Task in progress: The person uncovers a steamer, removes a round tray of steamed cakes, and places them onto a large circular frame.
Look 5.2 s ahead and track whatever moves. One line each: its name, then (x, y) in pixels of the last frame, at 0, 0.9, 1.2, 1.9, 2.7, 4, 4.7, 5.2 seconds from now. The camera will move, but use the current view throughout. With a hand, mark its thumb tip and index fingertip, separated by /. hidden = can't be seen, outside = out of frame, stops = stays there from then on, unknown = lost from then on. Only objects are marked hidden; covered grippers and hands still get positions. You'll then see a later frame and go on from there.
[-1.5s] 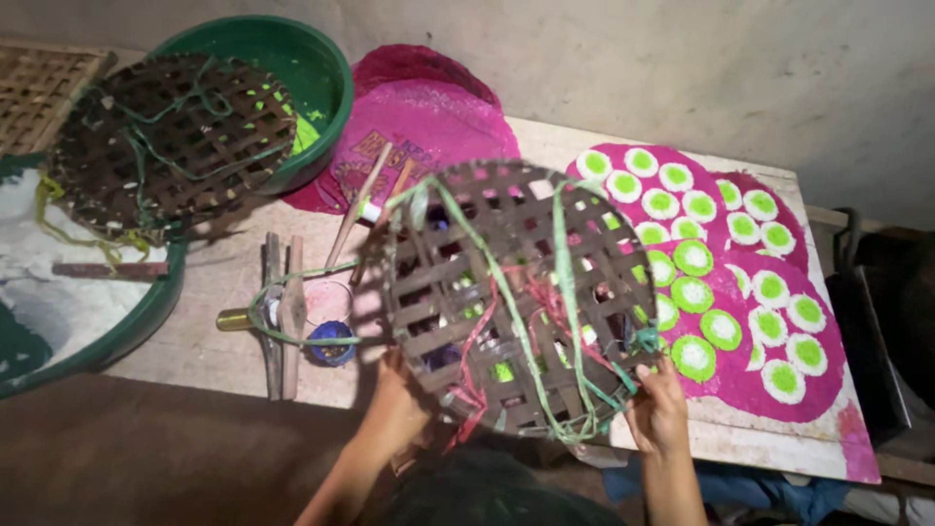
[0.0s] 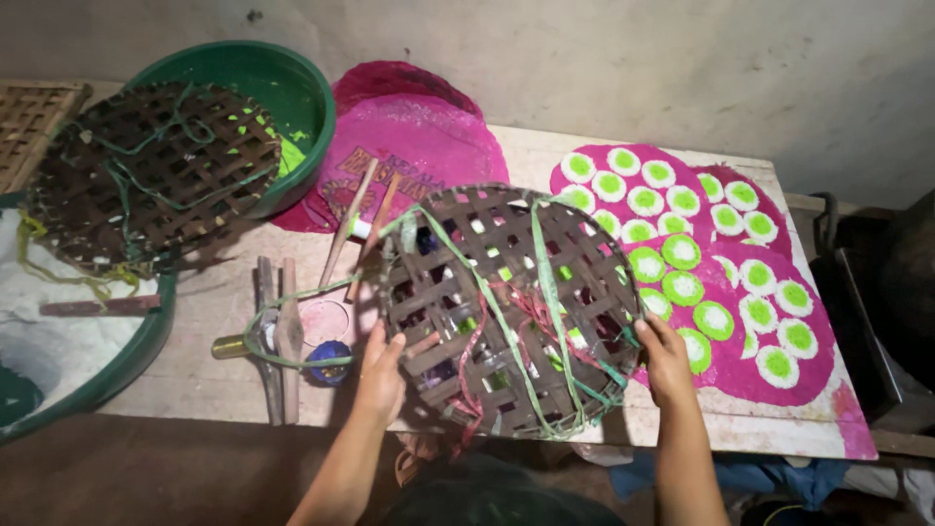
pink mat with green-rimmed cakes: (675, 307) (675, 307) (675, 307) (669, 329) (802, 319) (545, 297) stops
small dark blue cup: (329, 362) (329, 362) (329, 362) (329, 362) (329, 362) hidden (348, 325) (364, 307)
left hand: (401, 338)/(397, 311) (418, 323)/(394, 291) (609, 327)/(611, 294) (648, 406)/(644, 395) (744, 377)/(748, 360) (375, 349)/(382, 327) (362, 367)/(323, 334) (365, 360)/(325, 318)
right hand: (645, 325)/(636, 318) (709, 346)/(709, 335) (785, 340)/(783, 328) (723, 265)/(727, 263) (848, 228)/(848, 222) (631, 258)/(637, 250) (362, 332)/(358, 316) (382, 297)/(365, 286)

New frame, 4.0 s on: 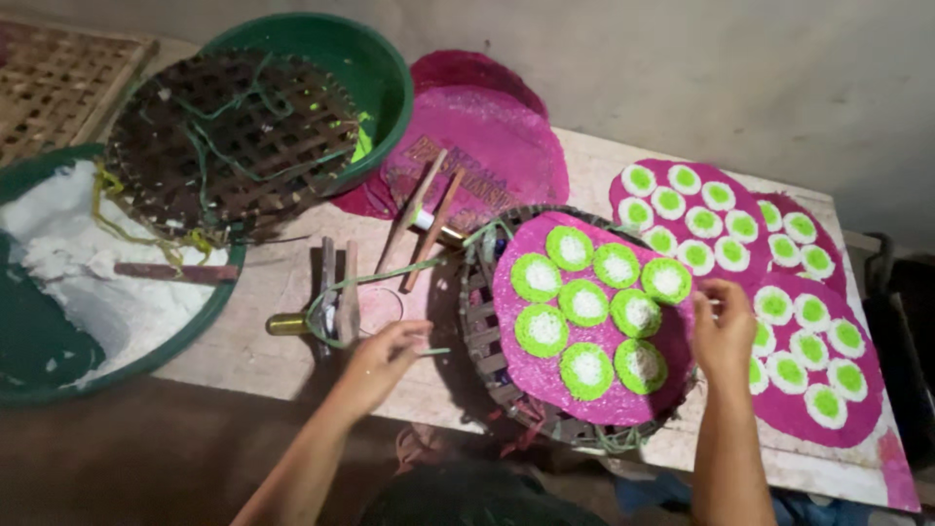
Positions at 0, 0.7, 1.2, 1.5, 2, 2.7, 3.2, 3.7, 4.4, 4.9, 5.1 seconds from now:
small mint green cup: hidden hidden (393, 316) (470, 308) (490, 321) stops
small dark blue cup: hidden (390, 320) (414, 309) (491, 302) (604, 232) (613, 234) stops
small violet cup: hidden hidden (399, 346) (393, 332) (427, 318) (582, 359) (614, 439) (614, 429) (575, 431) stops
small magenta cup: hidden hidden hidden hidden hidden (548, 341) (391, 338) hidden hidden hidden hidden
left hand: (418, 352)/(427, 330) (401, 367)/(366, 328) (404, 359)/(369, 312) (399, 349)/(371, 305) (446, 339)/(405, 291) (557, 366)/(521, 282) (411, 354)/(365, 315) (438, 306)/(432, 279) (506, 269)/(496, 263) (496, 250)/(490, 248) (501, 243)/(497, 240)
right hand: (694, 293)/(700, 285) (400, 329)/(398, 311) (430, 299)/(414, 286) (503, 297)/(495, 281) (618, 224)/(618, 217) (620, 344)/(615, 333) (637, 422)/(638, 407) (635, 402)/(637, 384) (551, 418)/(550, 407) (704, 372)/(727, 345) (692, 366)/(697, 342)

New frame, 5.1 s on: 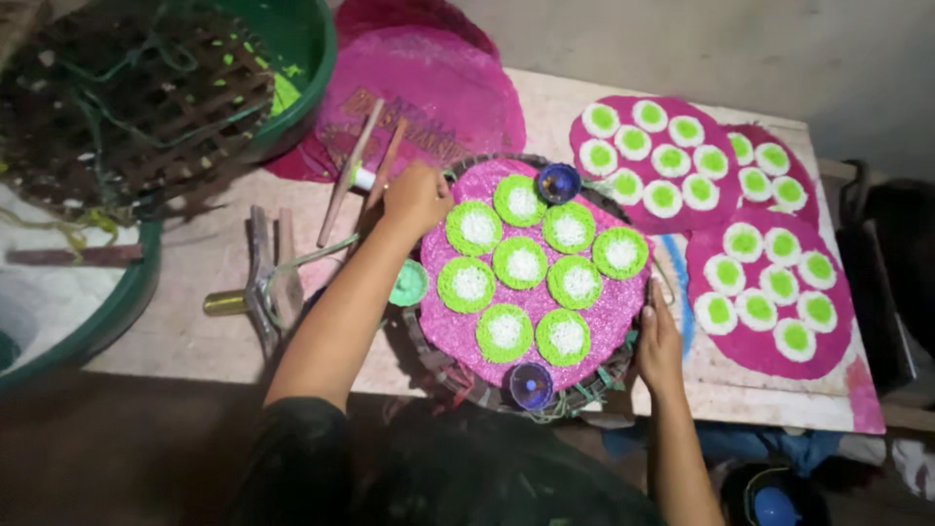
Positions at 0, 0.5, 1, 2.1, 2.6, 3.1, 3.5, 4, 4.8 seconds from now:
round bamboo rack with teal string: (131, 95) (131, 95) (131, 95) (131, 95) (131, 95) (149, 88) (146, 82) (503, 252) (547, 307)
small mint green cup: (408, 282) (408, 282) (408, 282) (452, 329) stops
small violet cup: (530, 386) (530, 386) (530, 386) (631, 315) (621, 310) (617, 301) (617, 301) hidden hidden
left hand: (446, 202)/(441, 199) (432, 205)/(433, 199) (412, 216)/(416, 200) (459, 354)/(442, 289) (291, 239)/(241, 225) (117, 169)/(42, 165) (48, 111)/(34, 88) (374, 264)/(376, 221) (406, 284)/(372, 233)
right hand: (645, 314)/(651, 289) (651, 309)/(655, 308) (653, 305)/(657, 307) (612, 328)/(654, 284) (635, 313)/(682, 282) (662, 333)/(688, 317) (659, 331)/(678, 312) (635, 303)/(639, 275) (697, 356)/(718, 332)

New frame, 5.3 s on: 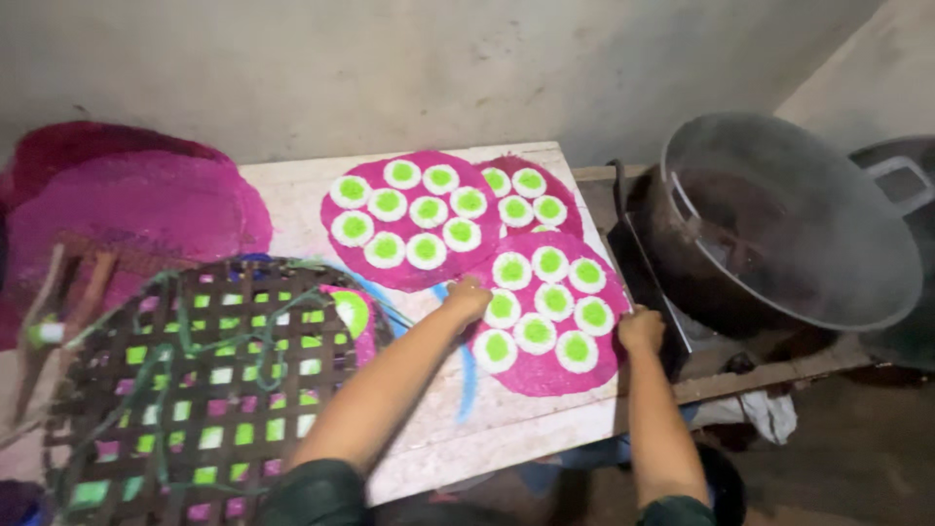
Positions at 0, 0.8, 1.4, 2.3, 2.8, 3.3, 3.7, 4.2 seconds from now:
pink mat with nine white-rimmed cakes: (548, 311) (568, 299) (236, 355) (226, 365) stops
small magenta cup: outside outside outside hidden hidden (20, 405) (8, 390) (12, 389)
small bright blue cup: (13, 512) (13, 512) hidden hidden hidden (40, 361) (257, 239) (266, 244)
small dark purple cup: hidden hidden hidden outside outside (16, 356) (249, 236) (215, 371)
left hand: (489, 293)/(477, 279) (496, 286)/(505, 252) (58, 409)/(34, 349) outside outside outside (49, 405)/outside (69, 405)/outside
right hand: (625, 311)/(632, 308) (642, 236)/(646, 232) (349, 260)/(352, 259) (11, 485)/outside outside (15, 410)/(9, 332) (264, 264)/(245, 212) (224, 421)/(210, 351)

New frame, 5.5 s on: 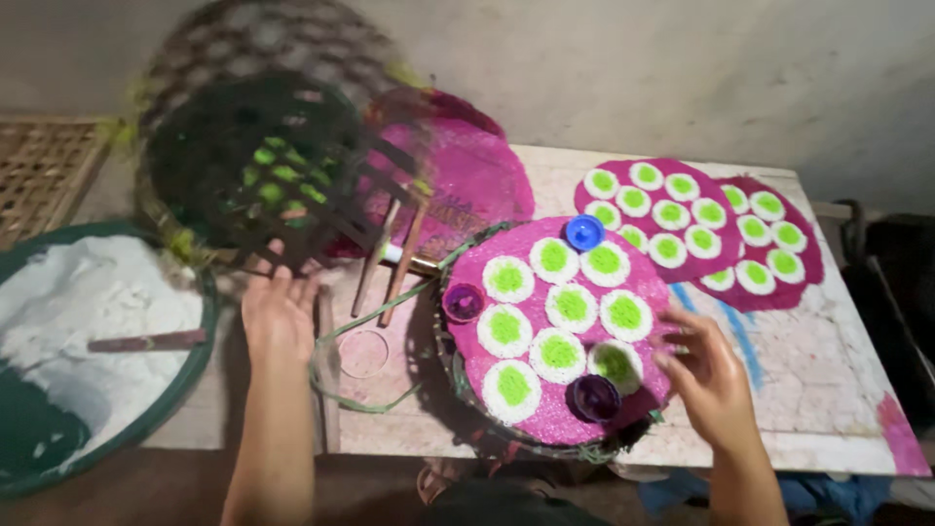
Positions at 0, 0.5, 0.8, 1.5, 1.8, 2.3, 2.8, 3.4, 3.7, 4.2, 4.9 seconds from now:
round bamboo rack with yellow string: (278, 131) (541, 304) (537, 324) (553, 338) (545, 354) (601, 370) (539, 368) (555, 341) (569, 339) (537, 348) (551, 327)
pink mat with ten white-rimmed cakes: (654, 216) (654, 216) (654, 216) (654, 216) (660, 223) (673, 221) stops
left hand: (283, 271)/(271, 247) (430, 340)/(420, 290) (441, 350)/(420, 318) (616, 263)/(609, 244) (658, 204)/(649, 194) (618, 176)/(604, 151) (499, 486)/(502, 452) (503, 467)/(506, 426) (503, 471)/(511, 449) (466, 460)/(478, 433) (494, 437)/(515, 420)
right hand: (657, 356)/(666, 313) (669, 346)/(686, 312) (649, 361)/(664, 330) (764, 291)/(761, 277) (762, 210)/(767, 203) (693, 322)/(679, 294) (683, 307)/(666, 284) (668, 281)/(661, 253) (684, 273)/(680, 241) (637, 267)/(621, 262) (637, 263)/(622, 263)

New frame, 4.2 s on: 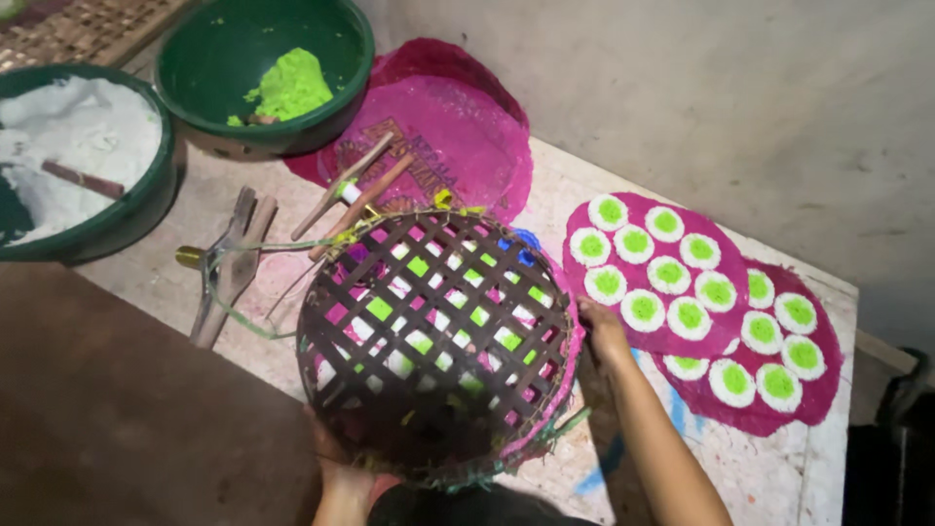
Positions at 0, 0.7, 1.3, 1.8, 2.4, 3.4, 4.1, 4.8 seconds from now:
round bamboo rack with yellow string: (435, 340) (448, 325) (442, 340) (442, 340) (442, 340) (442, 340) (442, 340) hidden
pink mat with ten white-rimmed cakes: (654, 275) (654, 275) (654, 275) (663, 277) (650, 290) (573, 282) (456, 336) (456, 336)
left hand: (307, 409)/(342, 393) (331, 399)/(369, 396) (246, 386)/(240, 369) (638, 237)/(630, 230) (589, 220)/(568, 208) (379, 222)/(403, 202) (301, 294)/(295, 265) (681, 288)/(685, 275)
right hand: (586, 307)/(576, 296) (588, 302)/(574, 296) (652, 342)/(647, 327) (784, 297)/(783, 290) (765, 271)/(765, 268) (739, 169)/(747, 157) (579, 244)/(580, 231) (860, 397)/(863, 393)

